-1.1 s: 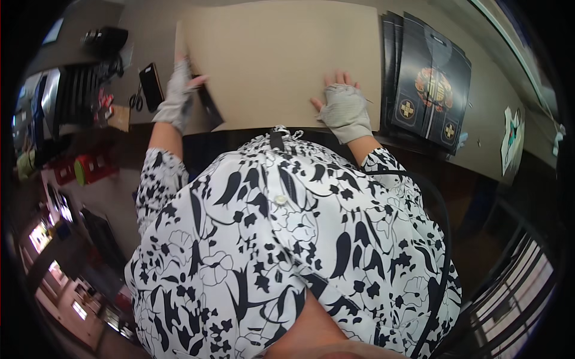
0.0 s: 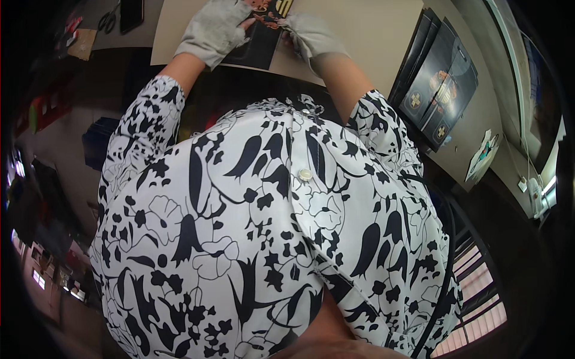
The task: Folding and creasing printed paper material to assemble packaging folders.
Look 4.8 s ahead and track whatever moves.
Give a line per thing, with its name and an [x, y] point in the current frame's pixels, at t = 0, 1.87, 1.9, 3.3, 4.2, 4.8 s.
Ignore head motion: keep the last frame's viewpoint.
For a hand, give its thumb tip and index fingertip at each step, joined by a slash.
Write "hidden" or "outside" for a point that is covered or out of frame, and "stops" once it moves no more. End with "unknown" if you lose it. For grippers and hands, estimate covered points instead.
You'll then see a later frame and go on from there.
black printed paper folder with gold emblem and tan inside: [295, 27] [300, 25] [304, 25] [316, 29] [298, 17] [301, 26]
left hand: [251, 21]/outside [188, 25]/[166, 10] [207, 28]/[189, 8] outside outside outside
right hand: [278, 29]/[279, 30] [250, 57]/[250, 28] [253, 56]/[254, 27] [258, 76]/[259, 44] [306, 46]/[318, 26] [385, 50]/[396, 57]

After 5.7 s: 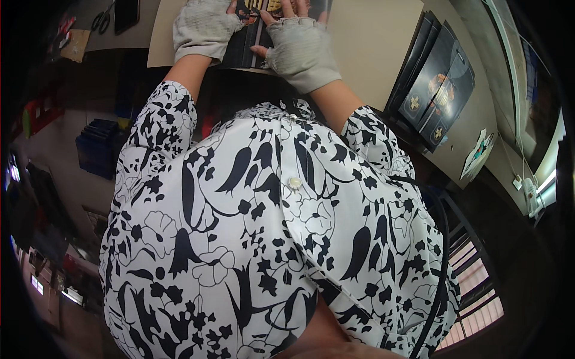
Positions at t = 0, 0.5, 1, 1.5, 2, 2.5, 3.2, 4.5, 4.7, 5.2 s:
black printed paper folder with gold emblem and tan inside: [253, 20] [260, 21] [261, 22] [257, 3] [257, 8] [257, 20] [256, 29] [258, 7] [255, 4] [265, 23]
left hand: [241, 13]/outside [255, 11]/outside [260, 15]/outside [248, 28]/[259, 4] [247, 33]/[262, 12] [247, 29]/[264, 8] [248, 20]/outside [259, 54]/[261, 27] [257, 59]/[255, 31] [266, 95]/[260, 63]
right hand: [259, 46]/[270, 8] [260, 54]/[264, 18] [258, 62]/[258, 28] [259, 66]/[258, 36] [271, 62]/[271, 34] [307, 42]/[318, 16] [270, 59]/[269, 35] [271, 63]/[268, 35] [269, 69]/[264, 40] outside

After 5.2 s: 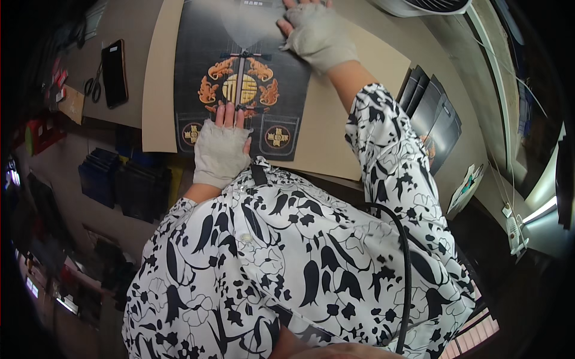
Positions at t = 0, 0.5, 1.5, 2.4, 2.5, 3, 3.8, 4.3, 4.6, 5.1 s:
black printed paper folder with gold emblem and tan inside: [241, 76] [236, 82] [245, 85] [232, 73] [224, 75] [248, 77] [256, 79] [258, 77] [260, 76] [266, 71]
left hand: [244, 142]/[239, 112] [237, 138]/[234, 107] [249, 138]/[245, 108] [223, 141]/[233, 104] [220, 139]/[230, 102] [253, 140]/[256, 103] [203, 131]/[192, 104] [205, 124]/[189, 89] [199, 115]/[191, 87] [208, 103]/[198, 76]
right hand: [283, 23]/outside [277, 25]/outside outside [281, 97]/[281, 99] [282, 97]/[278, 104] [272, 143]/[294, 108] [295, 126]/[306, 106] [318, 110]/[313, 107] stops

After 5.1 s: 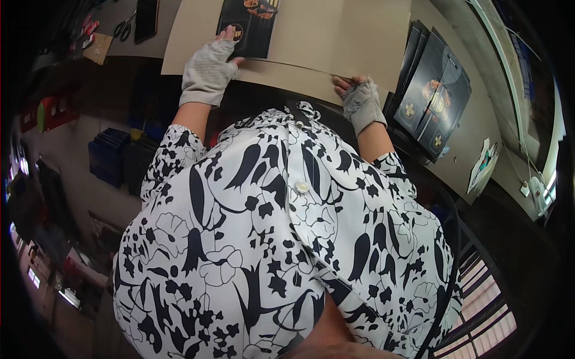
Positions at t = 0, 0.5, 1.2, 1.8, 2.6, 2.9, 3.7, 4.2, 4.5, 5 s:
black printed paper folder with gold emblem and tan inside: [301, 29] [280, 24] [305, 29] [325, 24] [336, 25] [326, 29] [322, 31] [324, 31] [322, 30] [317, 29]
left hand: [238, 58]/[229, 29] [189, 44]/[196, 48] [218, 54]/[222, 58] [254, 72]/[254, 52] [235, 40]/[238, 40] [239, 51]/[231, 37] [269, 66]/[276, 40] [273, 67]/[280, 47] [273, 67]/[280, 52] [269, 68]/[276, 53]
right hand: [354, 74]/[349, 71] [333, 74]/[326, 86] [253, 66]/[241, 54] [277, 38]/[299, 37] [287, 48]/[299, 49] [288, 54]/[296, 57] [293, 61]/[300, 59] [291, 56]/[301, 52] [290, 57]/[300, 52] [287, 61]/[298, 54]

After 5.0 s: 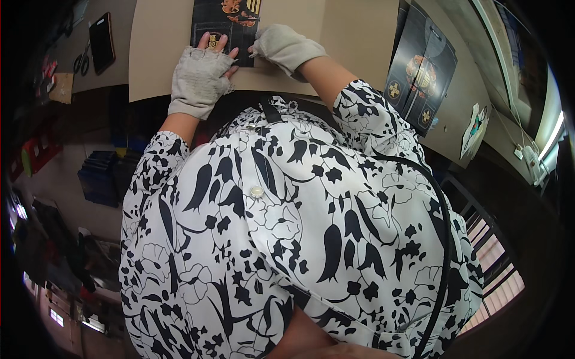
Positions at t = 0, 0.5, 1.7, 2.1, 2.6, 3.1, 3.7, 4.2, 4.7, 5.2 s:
black printed paper folder with gold emblem and tan inside: [274, 18] [279, 15] [262, 30] [268, 27] [266, 28] [265, 23] [268, 28] [267, 34] [271, 26] [244, 4]
left hand: [230, 67]/[235, 51] [228, 68]/[230, 46] outside [182, 62]/[159, 45] [186, 57]/[166, 41] [193, 33]/[166, 21] [171, 4]/outside [228, 68]/[210, 25] [235, 68]/[237, 30] [231, 69]/[233, 35]
right hand: [248, 56]/[259, 47] [227, 36]/[230, 11] [213, 45]/[223, 10] [214, 42]/[224, 6] [215, 40]/[225, 6] [215, 38]/[223, 6] [220, 41]/[234, 4] [362, 77]/[403, 70] [354, 70]/[364, 56] [246, 92]/[250, 55]

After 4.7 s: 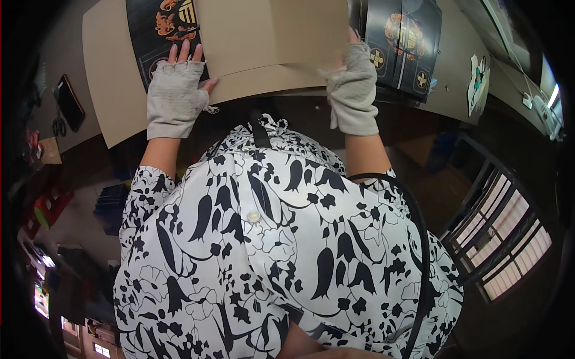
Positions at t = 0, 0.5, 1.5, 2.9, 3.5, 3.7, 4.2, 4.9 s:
black printed paper folder with gold emblem and tan inside: [229, 29] [196, 16] [201, 16] [202, 18] [209, 11] [207, 16] [187, 27] [210, 18]
left hand: [209, 80]/[197, 43] [205, 82]/[196, 50] [211, 95]/[198, 74] [202, 85]/[194, 59] [177, 63]/[160, 42] [161, 31]/[141, 12] unknown
right hand: [329, 49]/[337, 31] [224, 101]/[217, 64] [233, 96]/[225, 66] [221, 78]/[220, 53] [206, 70]/[200, 38] [207, 76]/[199, 43] [198, 94]/[188, 58] [220, 81]/[214, 48]

